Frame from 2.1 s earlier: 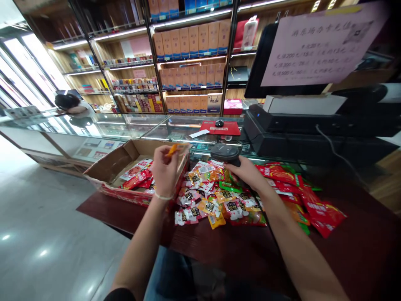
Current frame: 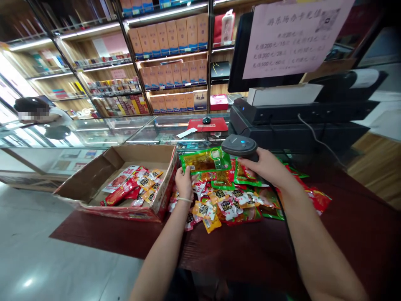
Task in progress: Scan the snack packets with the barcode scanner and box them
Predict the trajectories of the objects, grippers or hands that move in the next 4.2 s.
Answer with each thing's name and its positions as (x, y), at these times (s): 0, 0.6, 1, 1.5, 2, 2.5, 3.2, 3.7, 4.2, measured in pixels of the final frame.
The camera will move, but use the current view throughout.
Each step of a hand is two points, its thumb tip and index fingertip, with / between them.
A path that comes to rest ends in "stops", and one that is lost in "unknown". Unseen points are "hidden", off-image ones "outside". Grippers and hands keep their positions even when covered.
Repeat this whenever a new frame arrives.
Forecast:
black barcode scanner: (240, 147) (218, 165) (220, 161) (228, 153) (227, 152) (251, 142) (235, 149) (222, 160) (232, 149)
long green snack packet: (205, 161) (201, 154) (200, 154) (137, 149) (146, 176) stops
red and yellow snack packet: hidden hidden hidden hidden (204, 176) (209, 169) (196, 171) (199, 170) (187, 153)
left hand: (189, 165)/(188, 167) (191, 165)/(190, 166) (192, 165)/(189, 167) (122, 160)/(118, 160) (132, 162)/(123, 154) (209, 185)/(210, 170) (187, 167)/(189, 171) (196, 170)/(192, 169) (183, 159)/(179, 153)
right hand: (237, 159)/(241, 159) (220, 177)/(217, 170) (221, 174)/(220, 168) (224, 167)/(229, 171) (223, 167)/(230, 169) (247, 158)/(249, 158) (231, 164)/(239, 165) (223, 173)/(222, 168) (227, 163)/(230, 162)

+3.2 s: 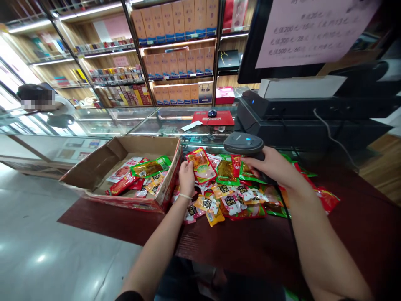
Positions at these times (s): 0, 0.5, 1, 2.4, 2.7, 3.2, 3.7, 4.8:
black barcode scanner: (244, 144) (230, 155) (241, 144) (254, 139) (252, 138) (245, 142) (239, 145) (241, 143)
red and yellow snack packet: (201, 166) (204, 164) (194, 147) (124, 162) stops
small pink snack packet: hidden hidden hidden hidden hidden (196, 163) (204, 167) (182, 146)
left hand: (192, 161)/(193, 165) (201, 164)/(197, 163) (190, 152)/(185, 146) (204, 169)/(208, 161) (205, 166)/(207, 165) (203, 160)/(204, 160) (201, 158)/(210, 161) (184, 150)/(186, 141)
right hand: (240, 159)/(247, 161) (230, 168)/(229, 163) (235, 158)/(238, 157) (249, 153)/(251, 154) (247, 154)/(251, 155) (241, 157)/(246, 157) (236, 159)/(239, 159) (235, 157)/(236, 152)

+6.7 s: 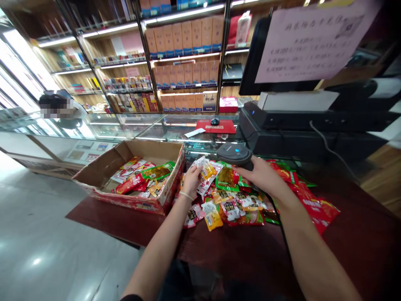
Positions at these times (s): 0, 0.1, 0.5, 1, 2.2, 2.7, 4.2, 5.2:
black barcode scanner: (234, 154) (234, 156) (220, 173) (225, 162) (213, 173) (221, 175) (230, 155) (210, 166)
small pink snack packet: hidden hidden hidden hidden (189, 220) (194, 211) (203, 169) hidden
left hand: (204, 166)/(204, 170) (203, 168)/(201, 169) (197, 173)/(195, 170) (201, 172)/(197, 168) (157, 185)/(163, 176) (202, 229)/(201, 215) (207, 170)/(206, 167) (151, 172)/(155, 164)
right hand: (233, 168)/(234, 164) (233, 168)/(233, 164) (224, 183)/(221, 172) (226, 174)/(225, 166) (216, 187)/(213, 178) (225, 189)/(221, 179) (228, 169)/(228, 163) (208, 179)/(211, 174)

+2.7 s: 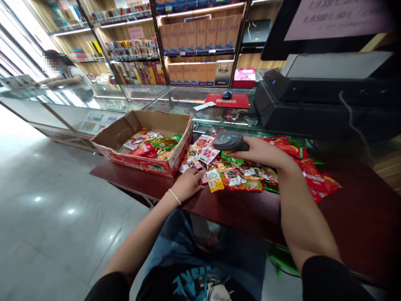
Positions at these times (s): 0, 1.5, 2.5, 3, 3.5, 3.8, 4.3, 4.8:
black barcode scanner: (229, 142) (241, 123) (220, 133) (229, 127) (232, 125) (244, 120) (235, 140) (239, 130)
small pink snack packet: (200, 173) (212, 138) hidden hidden hidden hidden hidden hidden
small yellow snack packet: (192, 153) (192, 153) (192, 153) (194, 150) (196, 148) (213, 135) (210, 139) (212, 138)
left hand: (206, 188)/(206, 177) (215, 139)/(215, 137) (162, 134)/(166, 127) (199, 157)/(200, 146) (201, 155)/(206, 148) (213, 137)/(211, 134) (211, 138)/(208, 137) (215, 136)/(212, 135)
right hand: (231, 155)/(228, 147) (238, 136)/(238, 132) (216, 144)/(219, 142) (225, 139)/(229, 140) (227, 137)/(232, 140) (237, 132)/(240, 131) (236, 150)/(235, 141) (240, 141)/(239, 136)

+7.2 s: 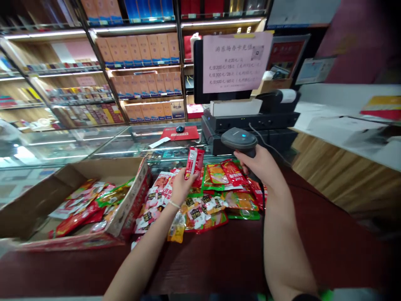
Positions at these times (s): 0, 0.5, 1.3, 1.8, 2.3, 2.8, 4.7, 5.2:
black barcode scanner: (239, 140) (186, 170) (192, 157) (178, 168) (187, 176) (207, 188) (203, 196) (213, 185)
slim red snack packet: (194, 165) (172, 172) (168, 160) (115, 188) stops
left hand: (197, 174)/(194, 171) (172, 182)/(171, 180) (159, 175)/(157, 163) (87, 195)/(90, 179) (122, 201)/(129, 188) (177, 247)/(185, 214) (91, 194)/(88, 181) (116, 193)/(121, 185)
right hand: (236, 153)/(238, 153) (187, 181)/(187, 170) (189, 169)/(192, 166) (174, 183)/(180, 179) (184, 192)/(188, 184) (203, 203)/(205, 199) (200, 209)/(201, 202) (207, 197)/(212, 198)

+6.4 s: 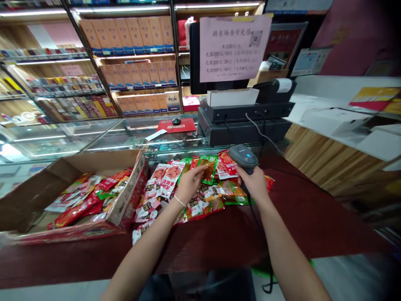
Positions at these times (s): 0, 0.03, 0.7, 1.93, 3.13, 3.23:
black barcode scanner: (243, 157) (242, 158) (209, 179) (204, 184) (233, 162) (233, 162)
orange snack packet with red edges: (200, 168) (197, 167) (177, 167) hidden hidden hidden
green snack packet: (209, 171) (209, 171) (209, 171) (209, 171) (206, 167) (198, 164)
left hand: (201, 174)/(206, 168) (197, 171)/(200, 166) (168, 170)/(169, 172) (93, 191)/(96, 180) (195, 179)/(202, 169) (184, 175)/(187, 167)
right hand: (236, 166)/(239, 174) (234, 167)/(238, 175) (208, 190)/(208, 177) (200, 196)/(204, 191) (226, 170)/(230, 178) (225, 171)/(229, 178)

